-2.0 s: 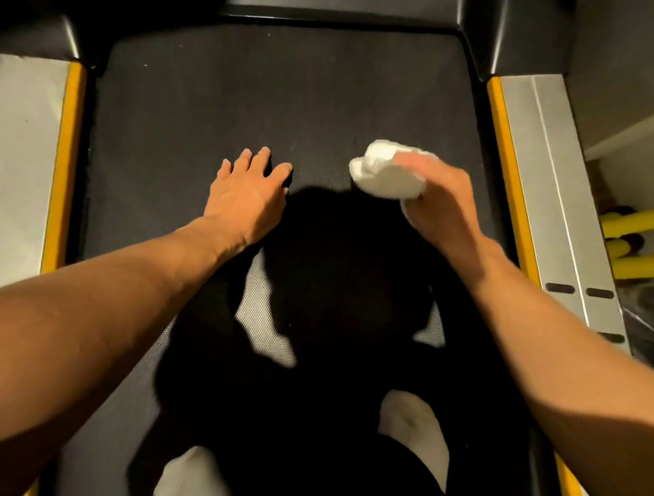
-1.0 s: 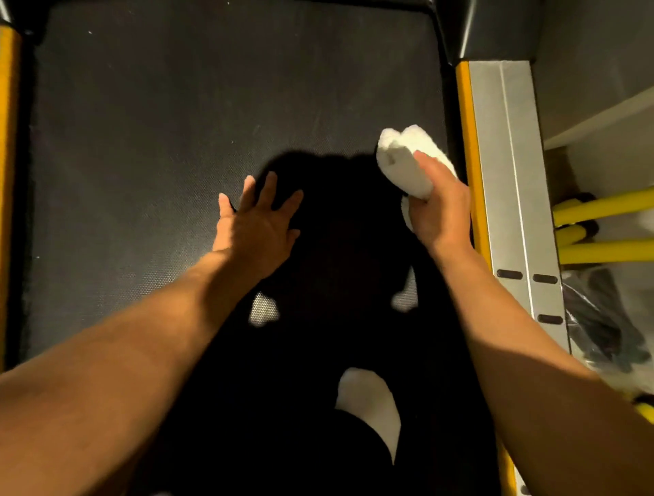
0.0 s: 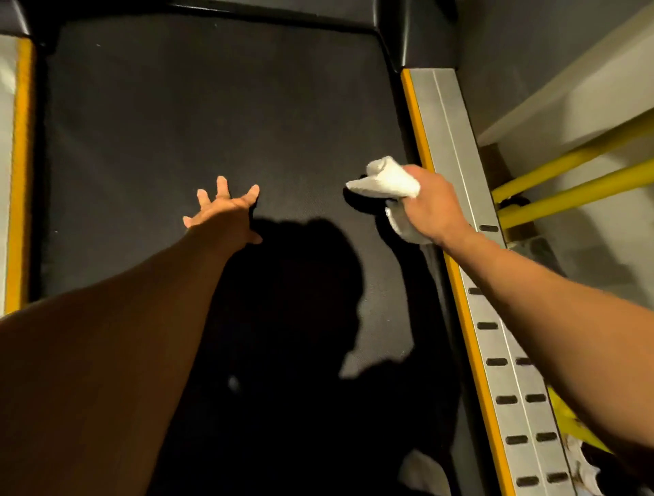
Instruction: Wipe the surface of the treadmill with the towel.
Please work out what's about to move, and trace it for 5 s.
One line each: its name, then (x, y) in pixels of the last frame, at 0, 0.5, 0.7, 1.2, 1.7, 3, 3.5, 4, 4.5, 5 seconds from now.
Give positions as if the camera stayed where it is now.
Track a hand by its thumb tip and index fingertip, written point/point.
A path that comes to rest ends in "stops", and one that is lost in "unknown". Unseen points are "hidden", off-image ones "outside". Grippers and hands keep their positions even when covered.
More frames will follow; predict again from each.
white towel: (391, 187) (308, 258) (318, 208) (255, 255) (217, 259) (152, 307) (140, 309) (97, 266) (63, 317) (74, 367)
left hand: (260, 243)/(258, 186) (257, 232)/(255, 176) (259, 231)/(253, 181) (162, 268)/(151, 238) (158, 292)/(143, 248) (97, 335)/(101, 284) (11, 336)/outside outside outside outside
right hand: (398, 192)/(391, 172) (328, 272)/(307, 252) (324, 217)/(324, 207) (262, 272)/(259, 266) (245, 273)/(241, 271) (177, 306)/(140, 292) (141, 323)/(124, 312) (117, 267)/(77, 246) (89, 310)/(46, 306) (99, 359)/(58, 351)

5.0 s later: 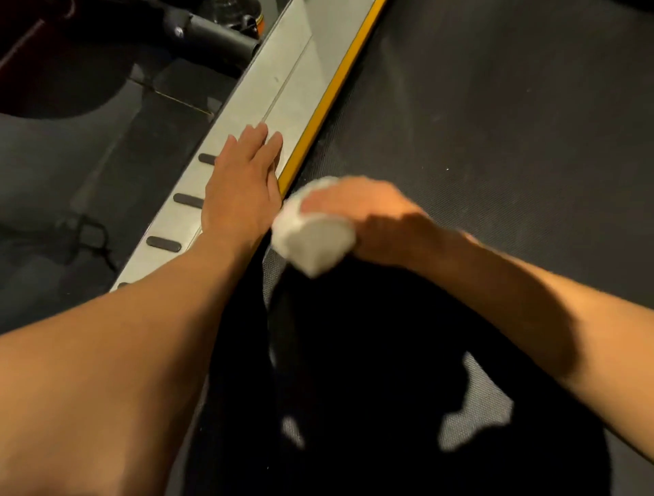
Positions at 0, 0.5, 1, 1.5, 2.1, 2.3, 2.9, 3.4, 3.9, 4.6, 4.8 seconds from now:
white towel: (314, 227) (323, 245) (351, 268) (338, 300) (385, 275) (472, 202) (562, 127) (553, 172) (521, 214) (463, 330) (565, 250)
left hand: (267, 160)/(270, 127) (268, 161)/(273, 128) (272, 166)/(275, 131) (280, 172)/(278, 144) (293, 202)/(298, 166) (343, 203)/(352, 173) (379, 203)/(381, 183) (377, 211)/(382, 185) (384, 233)/(391, 189) (426, 241)/(424, 212) (424, 243)/(422, 210)
right hand: (334, 232)/(311, 206) (345, 247)/(322, 224) (364, 293)/(358, 283) (351, 318)/(334, 309) (389, 287)/(374, 264) (493, 222)/(481, 219) (581, 144)/(574, 120) (562, 180)/(552, 175) (530, 236)/(522, 224) (480, 347)/(454, 331) (578, 278)/(576, 270)

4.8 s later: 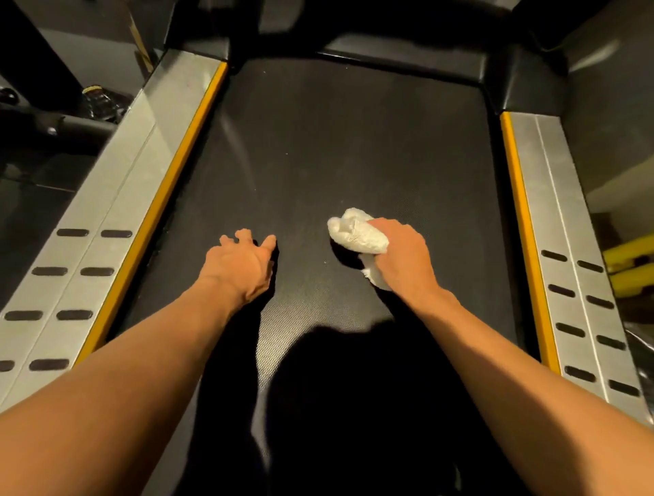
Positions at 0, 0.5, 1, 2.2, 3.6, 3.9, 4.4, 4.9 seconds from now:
white towel: (361, 238) (393, 240) (419, 245) (406, 294) (439, 292) (478, 276) (417, 301) (349, 314)
left hand: (269, 259)/(267, 235) (300, 271)/(302, 243) (321, 271)/(327, 244) (353, 275)/(360, 247) (374, 271)/(387, 244) (376, 269)/(387, 243) (372, 281)/(383, 249) (287, 289)/(295, 270)
right hand: (376, 256)/(370, 250) (405, 264)/(394, 259) (435, 262)/(421, 257) (413, 309)/(412, 307) (436, 316)/(437, 299) (483, 307)/(477, 280) (418, 319)/(418, 305) (354, 329)/(329, 327)

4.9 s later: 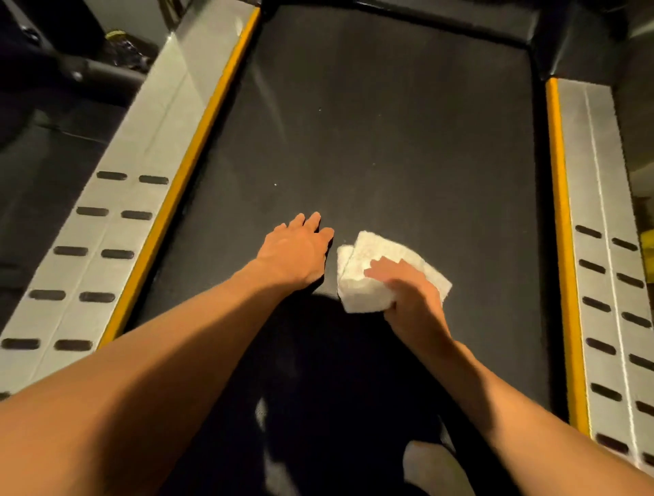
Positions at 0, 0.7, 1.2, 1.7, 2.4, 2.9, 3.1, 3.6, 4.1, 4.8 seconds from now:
white towel: (380, 272) (357, 209) (344, 205) (320, 223) (260, 309) (252, 212) (232, 259) (241, 223) (219, 213) (194, 235)
left hand: (319, 245)/(326, 228) (306, 230)/(311, 218) (269, 232)/(268, 213) (237, 238)/(244, 207) (229, 236)/(243, 205) (201, 242)/(209, 224) (203, 252)/(204, 226) (182, 256)/(187, 230) (155, 238)/(175, 218) (153, 224)/(161, 234)
right hand: (384, 287)/(360, 283) (371, 228)/(352, 211) (355, 224)/(337, 199) (330, 250)/(305, 218) (271, 324)/(245, 309) (270, 229)/(243, 211) (249, 258)/(224, 246) (259, 235)/(233, 209) (235, 230)/(212, 203) (205, 233)/(184, 226)

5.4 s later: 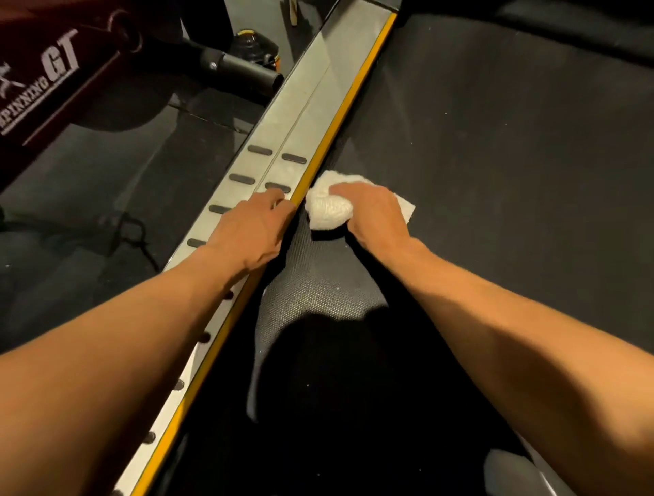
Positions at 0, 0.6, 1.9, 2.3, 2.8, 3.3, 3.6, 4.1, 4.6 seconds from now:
white towel: (341, 200) (343, 233) (400, 270) (437, 266) (426, 305) (442, 306) (470, 274) (490, 276) (506, 293)
left hand: (278, 235)/(290, 205) (281, 221)/(284, 205) (319, 266)/(315, 233) (340, 275)/(334, 251) (334, 279)/(343, 241) (351, 287)/(371, 252) (356, 288)/(364, 256) (361, 292)/(368, 252) (373, 292)/(382, 260)
right hand: (353, 209)/(335, 185) (359, 249)/(333, 224) (398, 290)/(381, 275) (446, 286)/(422, 260) (445, 323)/(422, 299) (459, 326)/(431, 302) (481, 296)/(472, 285) (507, 301)/(488, 267) (517, 313)/(497, 290)

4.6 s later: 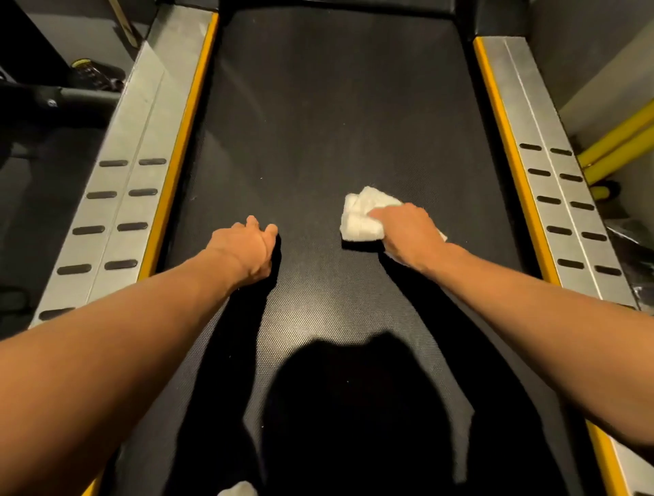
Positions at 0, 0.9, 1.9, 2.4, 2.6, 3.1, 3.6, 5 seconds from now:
white towel: (372, 215) (394, 209) (435, 229) (433, 234) (404, 291) (421, 304) (424, 306) (391, 295)
left hand: (265, 254)/(267, 226) (293, 251)/(288, 224) (344, 251)/(350, 222) (357, 255)/(357, 223) (357, 257)/(361, 226) (358, 259)/(359, 230) (345, 264)/(357, 232) (329, 271)/(344, 242)
right hand: (384, 228)/(366, 216) (411, 228)/(390, 207) (448, 248)/(425, 225) (448, 258)/(427, 233) (423, 312)/(394, 286) (421, 322)/(415, 304) (442, 318)/(418, 289) (409, 321)/(385, 288)

